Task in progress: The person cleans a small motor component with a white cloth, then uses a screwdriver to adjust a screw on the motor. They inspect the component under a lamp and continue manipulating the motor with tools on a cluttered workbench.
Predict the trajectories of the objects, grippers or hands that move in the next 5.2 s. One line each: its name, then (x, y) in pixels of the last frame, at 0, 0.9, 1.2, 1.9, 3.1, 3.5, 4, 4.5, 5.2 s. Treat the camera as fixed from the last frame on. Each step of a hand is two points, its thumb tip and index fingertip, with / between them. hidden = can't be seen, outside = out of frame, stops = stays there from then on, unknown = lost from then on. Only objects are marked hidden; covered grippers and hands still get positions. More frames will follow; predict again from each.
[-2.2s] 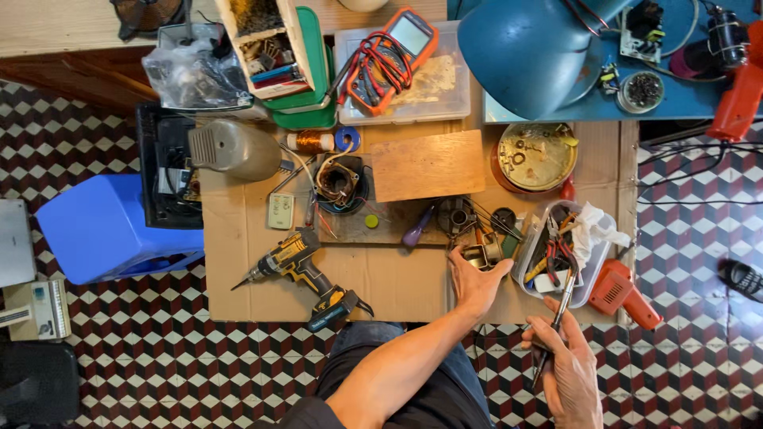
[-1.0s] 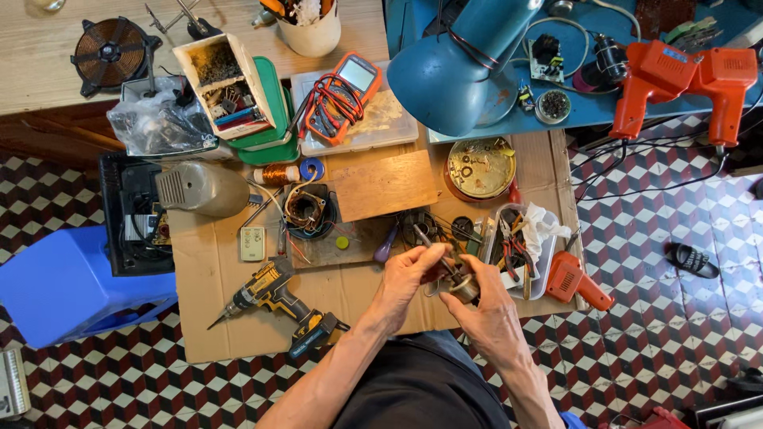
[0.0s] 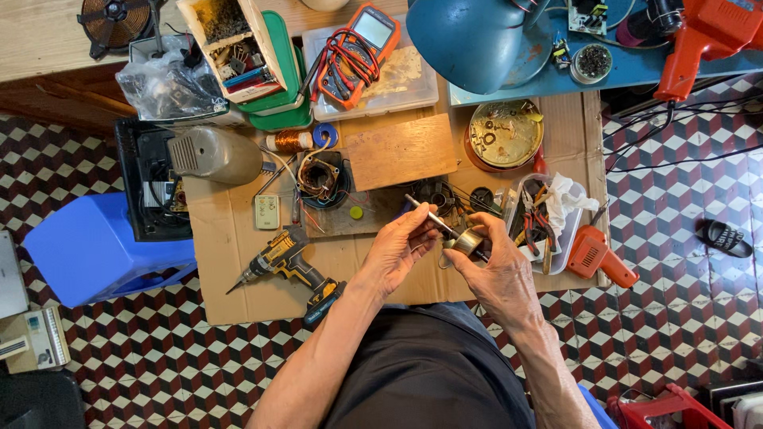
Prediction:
dull metal motor rotor with shaft: (467, 241) (472, 235) (472, 236) (467, 237) (537, 241) (573, 217) (549, 217) stops
left hand: (420, 208)/(434, 211) (419, 205)/(428, 207) (437, 221)/(442, 212) (438, 215)/(435, 197) (376, 209)/(391, 215) (370, 201)/(394, 210) (354, 179)/(375, 171) (249, 95)/(286, 83) outside
right hand: (447, 255)/(475, 216) (459, 249)/(480, 210) (456, 250)/(477, 215) (473, 236)/(477, 218) (548, 238)/(543, 233) (557, 212)/(584, 207) (469, 191)/(464, 203) (368, 107)/(371, 94) (363, 116)/(372, 81)

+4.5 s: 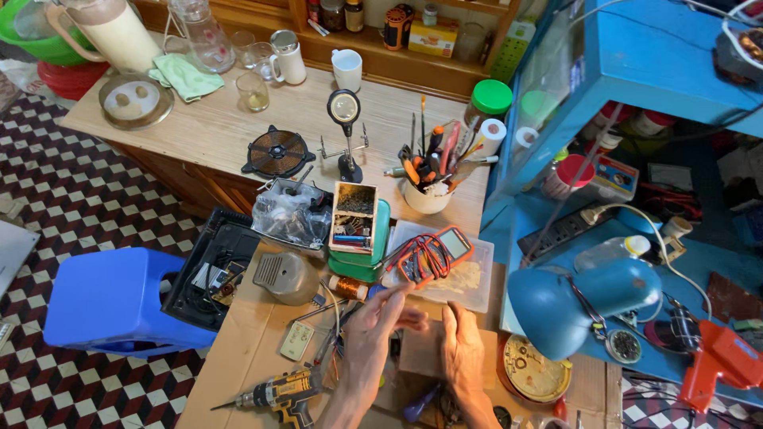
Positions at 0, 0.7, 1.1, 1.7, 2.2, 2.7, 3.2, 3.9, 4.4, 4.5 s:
shiny silver motor rotor with shaft: (292, 193) (292, 193) (292, 193) (292, 193) (292, 185) (244, 149) (346, 288) outside outside outside
left hand: (397, 294)/(414, 288) (446, 226)/(443, 218) (454, 255)/(455, 249) (305, 229)/(302, 222) (301, 186)/(296, 184) (226, 135)/(223, 138) (289, 273)/(300, 272) outside outside outside
right hand: (450, 317)/(452, 305) (438, 317)/(456, 295) (434, 324)/(445, 303) (432, 319)/(438, 310) (431, 323)/(439, 310) (435, 322)/(444, 310) (397, 351)/(401, 333) outside outside outside

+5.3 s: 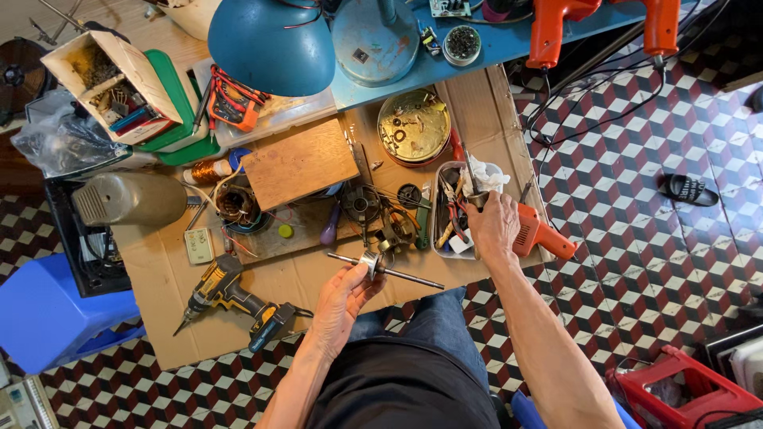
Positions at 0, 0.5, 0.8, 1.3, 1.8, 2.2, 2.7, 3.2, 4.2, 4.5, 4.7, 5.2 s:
dull metal motor rotor with shaft: (478, 200) (484, 215) (478, 227) (444, 249) (438, 257) (475, 220) (459, 209) stops
shiny silver motor rotor with shaft: (371, 265) (392, 260) (414, 248) (404, 247) (400, 253) (381, 250) (412, 259) (462, 264) (433, 257) (387, 261) (360, 254) (333, 259)
small motor housing with gearbox: (397, 230) (397, 230) (397, 230) (397, 230) (397, 230) (397, 230) (397, 230) (388, 254) (379, 266) (345, 244) (336, 230) (326, 235)
left hand: (359, 268)/(370, 265) (383, 265)/(391, 259) (404, 251)/(415, 238) (414, 263)/(406, 227) (410, 266)/(404, 230) (393, 260)/(387, 236) (405, 251)/(413, 260) (380, 257)/(384, 273) (351, 260)/(377, 257) (308, 246)/(341, 235) (295, 234)/(325, 226) (285, 235)/(308, 230)
right hand: (467, 206)/(489, 198) (474, 232)/(493, 209) (467, 241)/(488, 214) (440, 267)/(451, 232) (440, 274)/(448, 239) (461, 222)/(481, 219) (454, 272)/(449, 272) (492, 303)/(489, 298) (490, 276)/(484, 273) (455, 278)/(448, 275) (424, 273)/(422, 270) (396, 280)/(394, 274)

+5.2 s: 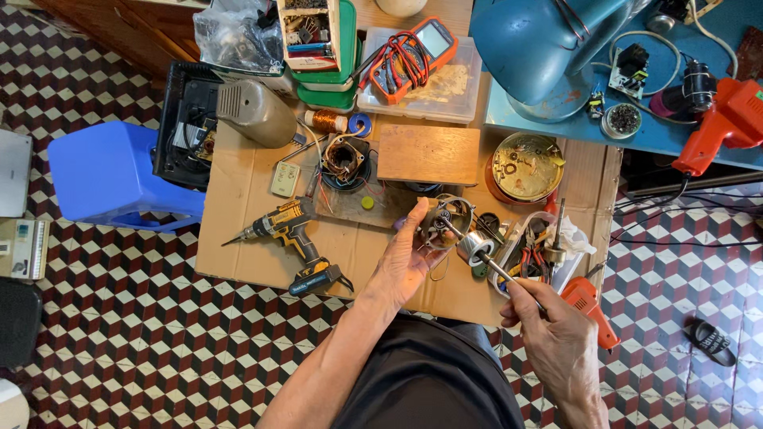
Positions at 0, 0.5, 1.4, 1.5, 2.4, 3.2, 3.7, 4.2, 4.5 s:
shiny silver motor rotor with shaft: (473, 247) (471, 241) (470, 227) (469, 227) (483, 229) (484, 229) (477, 226) stops
left hand: (420, 206)/(431, 211) (433, 205)/(437, 207) (441, 207)/(437, 200) (440, 207)/(441, 202) (453, 215)/(458, 216) (452, 213)/(459, 214) (445, 209)/(448, 211) stops
right hand: (517, 291)/(509, 285) (504, 285)/(504, 274) (519, 259)/(495, 278) (522, 256)/(497, 276) (474, 247)/(499, 217) (476, 248)/(497, 219) (558, 250)/(552, 239) stops

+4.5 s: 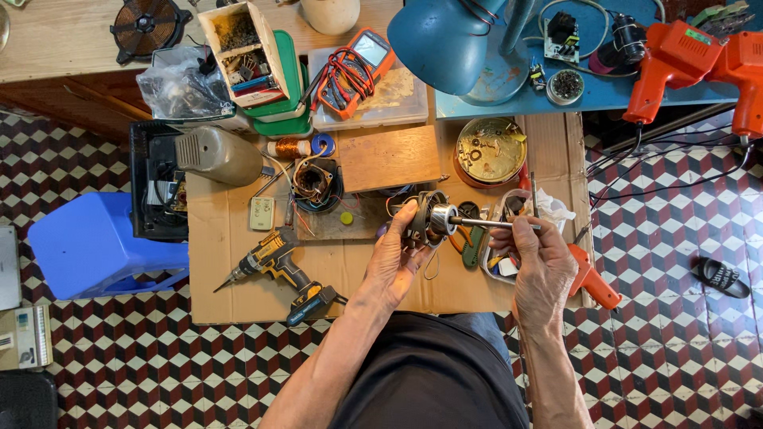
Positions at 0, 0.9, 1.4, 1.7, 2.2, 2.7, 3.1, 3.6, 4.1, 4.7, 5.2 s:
shiny silver motor rotor with shaft: (444, 218) (441, 217) (440, 217) (442, 220) (440, 219) (439, 217) (439, 216) (441, 220) (568, 226) (439, 173) (174, 87)
small motor housing with gearbox: (421, 218) (419, 217) (419, 217) (421, 219) (419, 218) (417, 216) (418, 216) (416, 217) (389, 240) (381, 262) (362, 266)
left hand: (410, 209)/(417, 210) (407, 208)/(415, 206) (408, 207)/(415, 208) (409, 208)/(415, 206) (407, 207)/(415, 206) (405, 205)/(414, 206) (404, 206)/(414, 204) (396, 201)/(410, 203) (370, 225)/(383, 231) (360, 250)/(376, 259) (338, 264)/(354, 267)
right hand: (522, 224)/(512, 220) (520, 223)/(509, 221) (518, 226)/(508, 223) (519, 225)/(509, 222) (517, 225)/(507, 222) (515, 225)/(506, 220) (517, 224)/(507, 219) (515, 234)/(506, 229) (634, 270)/(626, 267) (519, 178)/(507, 170) (202, 60)/(208, 63)

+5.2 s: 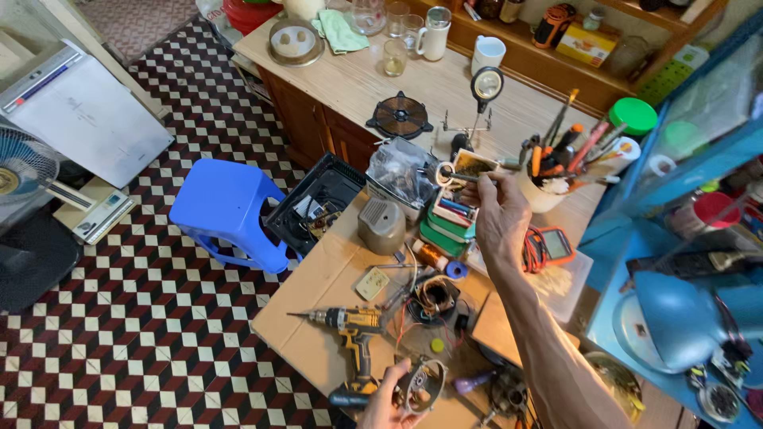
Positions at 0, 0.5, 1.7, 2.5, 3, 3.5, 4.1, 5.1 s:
shiny silver motor rotor with shaft: (446, 175) (408, 139) hidden hidden hidden hidden hidden hidden
small motor housing with gearbox: (420, 386) (410, 357) (459, 333) (478, 325) (497, 329) (501, 331) (496, 340) (496, 340)
left hand: (402, 365)/(412, 379) (384, 311)/(407, 319) (486, 335)/(470, 312) (520, 352)/(498, 281) (527, 355)/(526, 289) (522, 360)/(530, 294) (410, 401)/(420, 392) (405, 379)/(404, 364)
right hand: (485, 180)/(480, 180) (428, 137)/(426, 140) (543, 374)/(534, 350) (531, 351)/(517, 339) (535, 391)/(527, 384) outside/(500, 423) outside outside

